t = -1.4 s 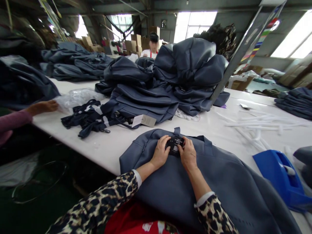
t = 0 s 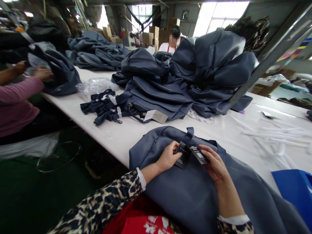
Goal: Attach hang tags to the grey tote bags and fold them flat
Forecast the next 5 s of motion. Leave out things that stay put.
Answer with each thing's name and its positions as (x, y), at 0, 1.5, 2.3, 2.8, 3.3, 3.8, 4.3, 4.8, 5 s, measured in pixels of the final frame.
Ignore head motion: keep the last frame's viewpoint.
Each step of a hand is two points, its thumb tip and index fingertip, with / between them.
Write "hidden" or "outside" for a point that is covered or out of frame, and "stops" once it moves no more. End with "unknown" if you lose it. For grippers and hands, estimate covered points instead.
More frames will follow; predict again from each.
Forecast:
grey tote bag: (207, 189) (207, 189) (207, 189) (207, 189) (207, 189) (207, 189) (207, 189) (200, 193) (199, 193)
black and white hang tags: (190, 155) (186, 155) (189, 155) (188, 156) (188, 155) (182, 151) (185, 154) (188, 155) (186, 158)
left hand: (182, 154)/(182, 150) (180, 152)/(180, 150) (180, 154)/(179, 151) (181, 155)/(180, 152) (182, 156)/(180, 153) (182, 151)/(180, 153) (182, 154)/(181, 146) (182, 167)/(190, 158) (184, 177)/(188, 166)
right hand: (201, 150)/(199, 146) (189, 152)/(192, 152) (205, 150)/(205, 150) (210, 150)/(210, 147) (202, 152)/(199, 146) (181, 163)/(177, 155) (211, 185)/(210, 170) (209, 185)/(208, 170) (221, 197)/(222, 181)

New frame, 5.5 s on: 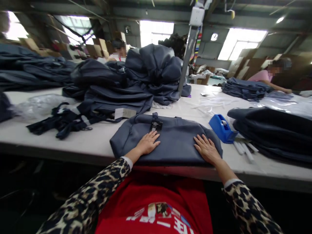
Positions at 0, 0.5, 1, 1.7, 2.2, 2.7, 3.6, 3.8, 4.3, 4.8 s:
grey tote bag: (168, 141) (166, 140) (173, 146) (174, 154) (177, 152) (179, 105) (170, 128) (172, 130) (171, 131) (167, 130)
black and white hang tags: (156, 127) (156, 127) (156, 127) (161, 138) (160, 137) (164, 101) hidden hidden hidden hidden
left hand: (161, 142)/(161, 135) (161, 141)/(160, 134) (160, 147)/(162, 140) (165, 132)/(167, 127) (165, 133)/(161, 130) (176, 89)/(173, 79) (157, 147)/(158, 140) (150, 148)/(150, 131) (140, 141)/(146, 133) (146, 138)/(147, 130)
right hand: (198, 146)/(196, 139) (163, 161)/(157, 145) (175, 163)/(162, 156) (168, 177)/(160, 169) (166, 175)/(160, 168) (170, 139)/(163, 130) (204, 156)/(201, 148) (200, 154)/(196, 146) (194, 149)/(185, 142) (186, 138)/(180, 134)

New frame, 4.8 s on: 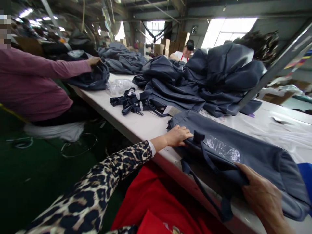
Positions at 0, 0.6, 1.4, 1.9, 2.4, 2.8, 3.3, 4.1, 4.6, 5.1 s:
grey tote bag: (227, 156) (224, 155) (222, 157) (212, 146) (205, 140) (203, 140) stops
left hand: (188, 147)/(190, 138) (186, 140)/(189, 136) (185, 154)/(186, 153) (175, 142)/(176, 142) (173, 137)/(175, 135) (169, 137)/(172, 133) (173, 129)/(173, 133) (170, 130)/(169, 131) (170, 131)/(167, 133) (171, 134)/(172, 135)

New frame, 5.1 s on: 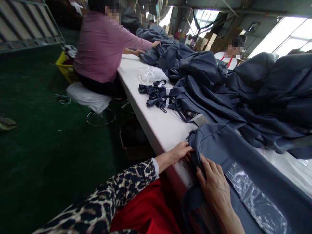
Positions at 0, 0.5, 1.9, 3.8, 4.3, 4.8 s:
grey tote bag: (241, 182) (257, 200) (273, 233) hidden outside outside
black and white hang tags: hidden hidden hidden (296, 221) (287, 224) outside
left hand: (195, 150)/(195, 151) (195, 155)/(203, 152) (190, 159)/(198, 149) outside outside/(308, 140) (305, 190)/(296, 162)
right hand: (198, 168)/(200, 155) (193, 170)/(193, 158) (205, 184)/(205, 168) unknown

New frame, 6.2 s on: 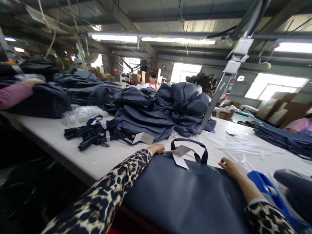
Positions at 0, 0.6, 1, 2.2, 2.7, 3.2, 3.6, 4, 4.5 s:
grey tote bag: (188, 194) (183, 188) (177, 182) (186, 198) (186, 198) (186, 198) (198, 196) (197, 178) (192, 166)
black and white hang tags: (181, 155) (174, 148) (174, 148) (176, 164) (177, 165) (178, 172) (179, 166) (183, 155) (183, 155)
left hand: (167, 153)/(166, 152) (169, 155)/(170, 150) (169, 155)/(171, 151) (174, 161)/(177, 164) (174, 166)/(177, 167) (174, 182)/(178, 171) (173, 173)/(178, 164) (183, 186)/(189, 175) unknown
right hand: (220, 161)/(221, 163) (181, 156)/(185, 141) (181, 154)/(180, 138) (178, 169)/(174, 164) (177, 170)/(175, 171) (180, 184)/(178, 179) outside/(191, 207) (203, 203)/(194, 186) (212, 186)/(202, 176)

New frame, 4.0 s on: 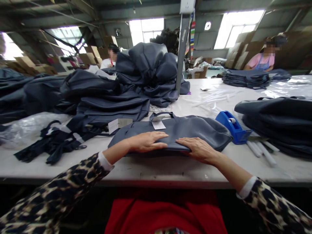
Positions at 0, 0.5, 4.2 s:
grey tote bag: (171, 135) (169, 128) (131, 147)
right hand: (183, 151)/(175, 142) (190, 136)/(181, 133) unknown

